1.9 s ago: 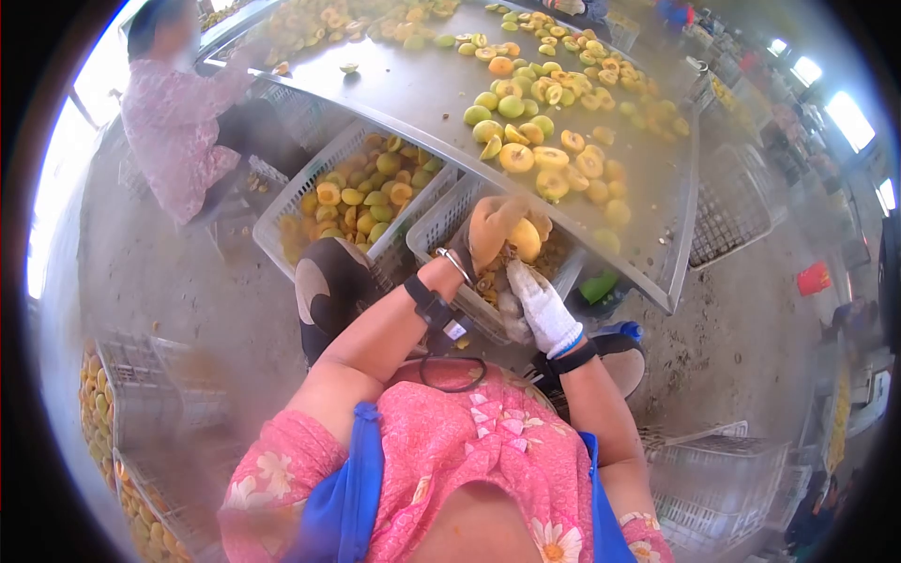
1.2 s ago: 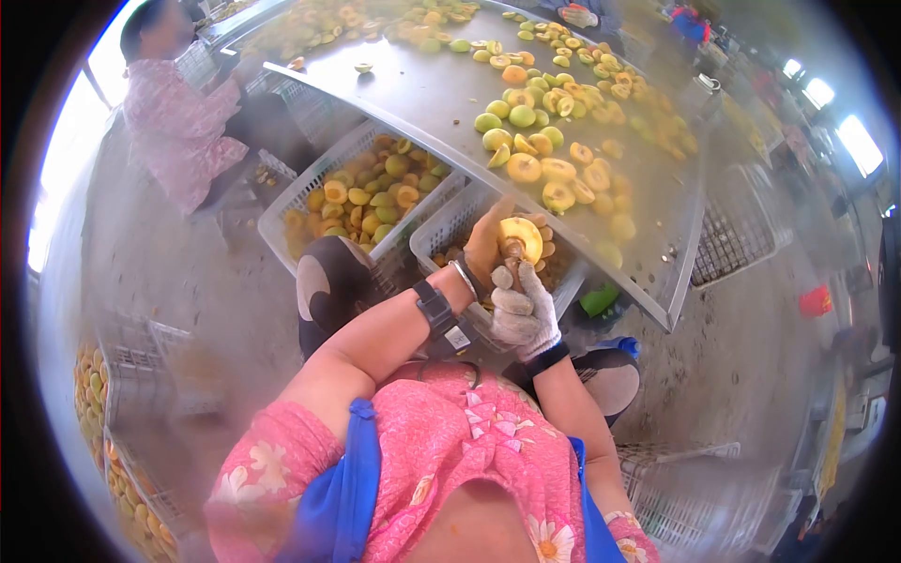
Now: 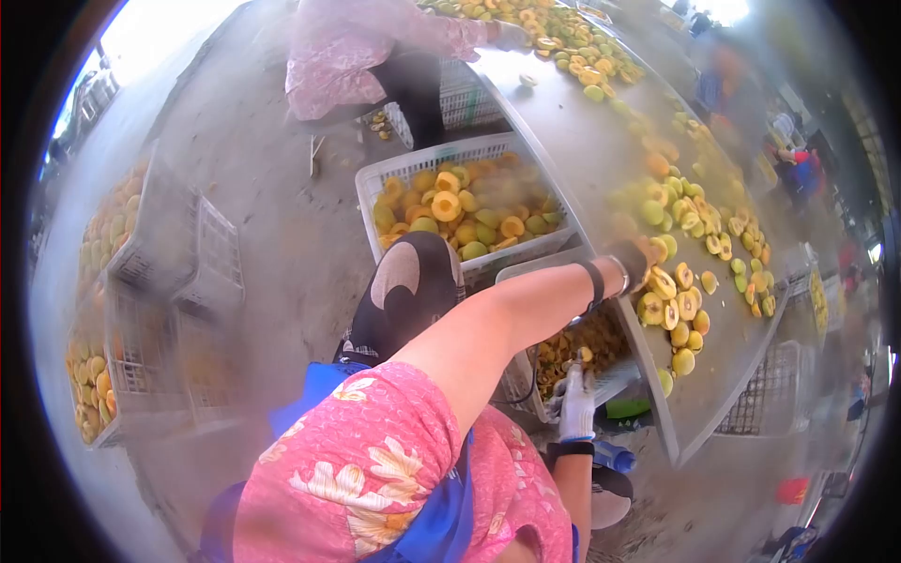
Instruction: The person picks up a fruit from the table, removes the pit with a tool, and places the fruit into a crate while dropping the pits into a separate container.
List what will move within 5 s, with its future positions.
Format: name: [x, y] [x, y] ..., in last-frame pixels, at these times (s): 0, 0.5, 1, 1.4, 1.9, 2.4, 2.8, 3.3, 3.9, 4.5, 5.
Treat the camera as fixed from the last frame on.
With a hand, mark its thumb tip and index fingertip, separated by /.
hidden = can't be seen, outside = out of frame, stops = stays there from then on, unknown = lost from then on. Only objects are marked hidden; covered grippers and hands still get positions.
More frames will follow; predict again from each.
metal pitting tool with wooden handle: [580, 362] [590, 351] [603, 338] [599, 344] [590, 353] [577, 362] [579, 363] [593, 354] [624, 360] [602, 348] [615, 346]
yellow peach half: [656, 281] [642, 261] [607, 314] [607, 341] [609, 353] [601, 363] [604, 366] [619, 349] [573, 247] hidden hidden
small yellow-green peach half: [617, 252] [617, 252] [617, 252] [617, 252] [617, 252] [617, 252] [617, 252] [617, 252] [617, 252] [623, 268] [625, 307]
left hand: [641, 273]/[646, 261] [646, 265]/[651, 240] [602, 284]/[613, 281] [609, 326]/[621, 311] [612, 303]/[626, 327] [622, 316]/[610, 353] [624, 323]/[609, 362] [625, 297]/[628, 331] [560, 201]/[571, 220] [627, 274]/[619, 258] [632, 276]/[644, 294]
right hand: [579, 362]/[571, 371] [539, 390]/[549, 393] [596, 345]/[591, 345] [589, 353]/[591, 344] [582, 360]/[573, 357] [582, 369]/[558, 381] [588, 368]/[563, 381] [604, 362]/[583, 369] [635, 368]/[615, 368] [612, 348]/[591, 350] [608, 356]/[604, 348]

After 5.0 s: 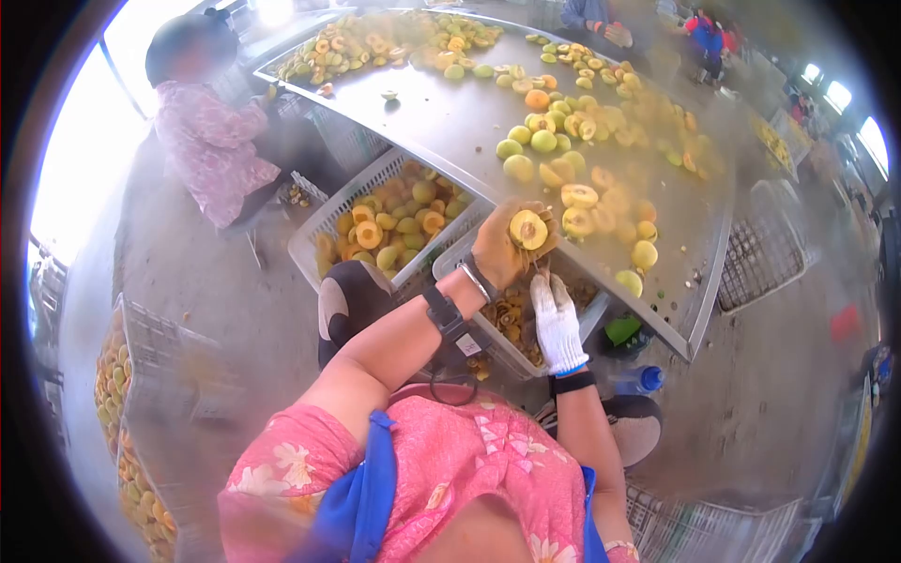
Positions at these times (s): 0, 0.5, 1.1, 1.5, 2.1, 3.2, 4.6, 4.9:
metal pitting tool with wooden handle: [542, 269] [539, 274] [527, 284] [520, 295] [548, 287] [544, 262] [521, 286] [514, 289]
small yellow-green peach half: [528, 229] [533, 263] [532, 268] [530, 284] [456, 201] hidden hidden hidden
yellow-green peach half: [518, 169] [518, 169] [518, 169] [518, 169] [518, 169] [533, 212] [536, 272] [530, 278]
left hand: [517, 200]/[541, 209] [531, 239]/[548, 240] [528, 219]/[543, 258] [560, 250]/[543, 290] [451, 172]/[463, 176] [512, 188]/[537, 189] [543, 231]/[553, 269] [536, 234]/[545, 274]
right hand: [538, 281]/[535, 277] [535, 286]/[532, 282] [521, 292]/[513, 291] [524, 299]/[509, 321] [561, 286]/[539, 292] [539, 274]/[532, 278] [519, 300]/[507, 302] [527, 294]/[507, 314]

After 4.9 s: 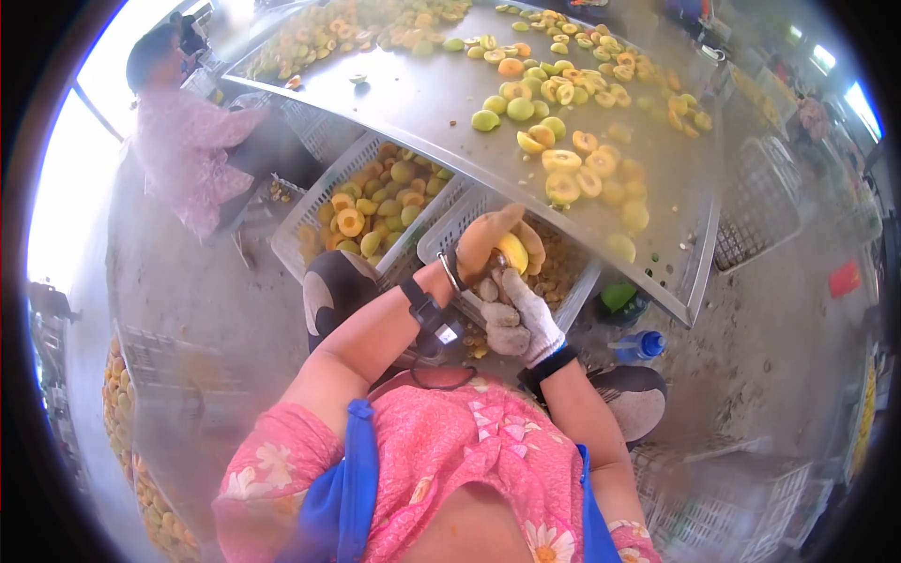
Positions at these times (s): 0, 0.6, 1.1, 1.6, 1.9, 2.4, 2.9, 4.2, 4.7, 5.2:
metal pitting tool with wooden handle: [498, 265] [524, 264] [508, 262] [485, 257] [465, 239] [465, 237] hidden hidden hidden hidden
green-skinned peach half: [486, 121] [486, 121] [494, 122] [477, 144] [422, 197] [437, 229] hidden hidden hidden hidden
left hand: [516, 205]/[530, 246] [427, 124]/[431, 121] [504, 138]/[501, 123] [463, 154]/[471, 132] [404, 189]/[422, 174] [423, 210]/[449, 207] [380, 222]/[390, 218] unknown
right hand: [513, 269]/[493, 292] [534, 261]/[514, 269] [514, 256]/[497, 273] [481, 255]/[475, 270] [462, 254]/[463, 262] [461, 260]/[470, 252] [437, 274]/[437, 244] unknown

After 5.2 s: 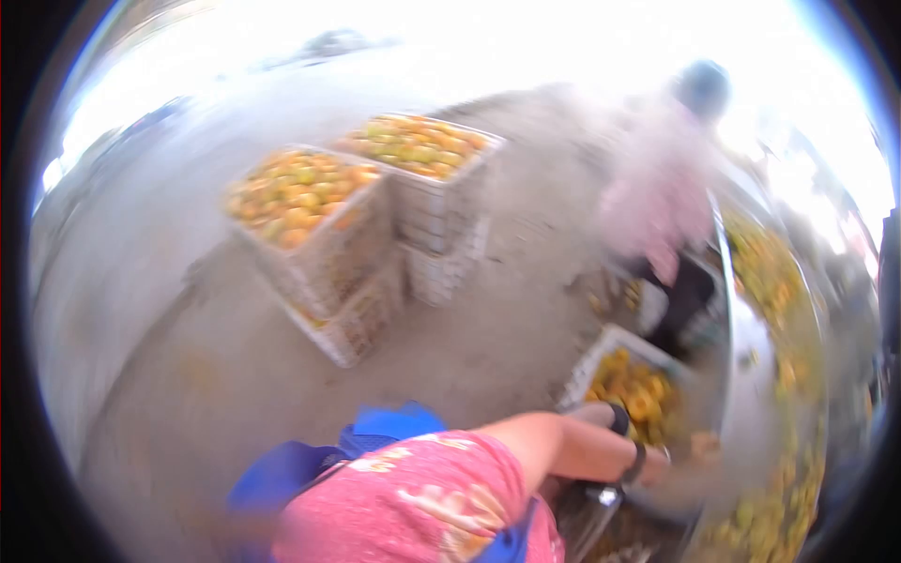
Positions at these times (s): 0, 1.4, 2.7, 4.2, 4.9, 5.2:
left hand: [715, 464]/[722, 448] outside outside outside outside outside
right hand: [647, 548]/[636, 543] outside outside outside outside outside

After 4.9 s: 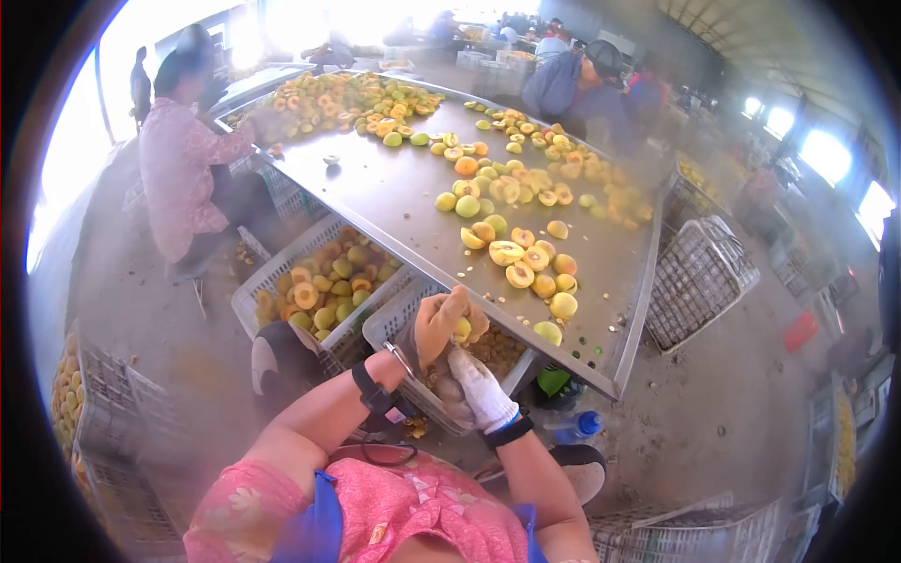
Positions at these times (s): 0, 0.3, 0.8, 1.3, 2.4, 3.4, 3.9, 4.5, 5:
metal pitting tool with wooden handle: [455, 345] [452, 343] [460, 349] [479, 329] [465, 321] [445, 321] [445, 330] [440, 347] [459, 327]
yellow peach half: [472, 239] [472, 239] [472, 239] [472, 240] [458, 309] [441, 308] [447, 312] [430, 301] hidden
left hand: [460, 284]/[474, 328] [460, 280]/[472, 322] [364, 237]/[370, 236] [483, 232]/[469, 228] [454, 296]/[466, 286] [430, 283]/[451, 289] [437, 277]/[462, 302] [416, 264]/[441, 282] [477, 242]/[479, 222]
right hand: [456, 349]/[440, 367] [462, 343]/[444, 364] [473, 346]/[452, 358] [486, 334]/[462, 345] [461, 341]/[464, 329] [442, 337]/[444, 332] [439, 342]/[437, 339] [458, 342]/[438, 362] [471, 327]/[450, 341]

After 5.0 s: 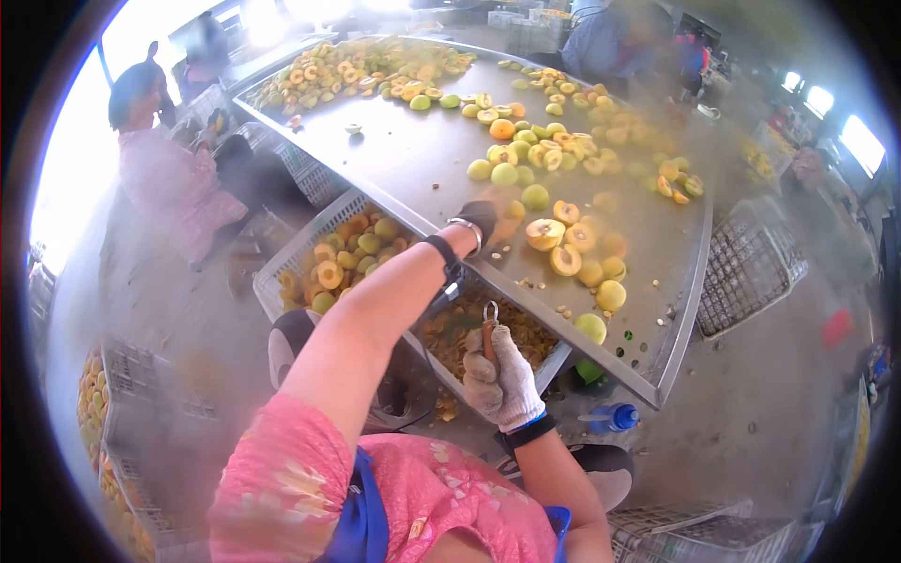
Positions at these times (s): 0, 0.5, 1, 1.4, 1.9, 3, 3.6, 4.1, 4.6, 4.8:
metal pitting tool with wooden handle: [490, 327] [506, 315] [501, 303] [497, 313] [479, 326] [496, 335] [540, 321] [505, 309] [480, 307] [475, 313]
yellow peach half: [512, 211] [509, 225] [494, 283] [494, 290] [487, 303] hidden hidden hidden hidden hidden
large yellow peach half: [545, 234] [545, 234] [545, 234] [545, 234] [545, 234] [545, 234] [562, 255] [490, 289] [474, 295] [473, 294]
left hand: [515, 219]/[516, 195] [506, 221]/[518, 209] [486, 281]/[502, 267] [480, 275]/[503, 278] [481, 265]/[501, 306] [532, 227]/[519, 207] [567, 251]/[566, 234] [499, 300]/[493, 264] [473, 289]/[477, 270] [453, 275]/[474, 271]
right hand: [504, 327]/[478, 344] [513, 319]/[491, 331] [495, 322]/[496, 316] [489, 330]/[493, 320] [474, 343]/[473, 332] [508, 339]/[482, 359] [544, 332]/[518, 342] [500, 327]/[499, 323] [472, 327]/[479, 320] [466, 326]/[473, 319]

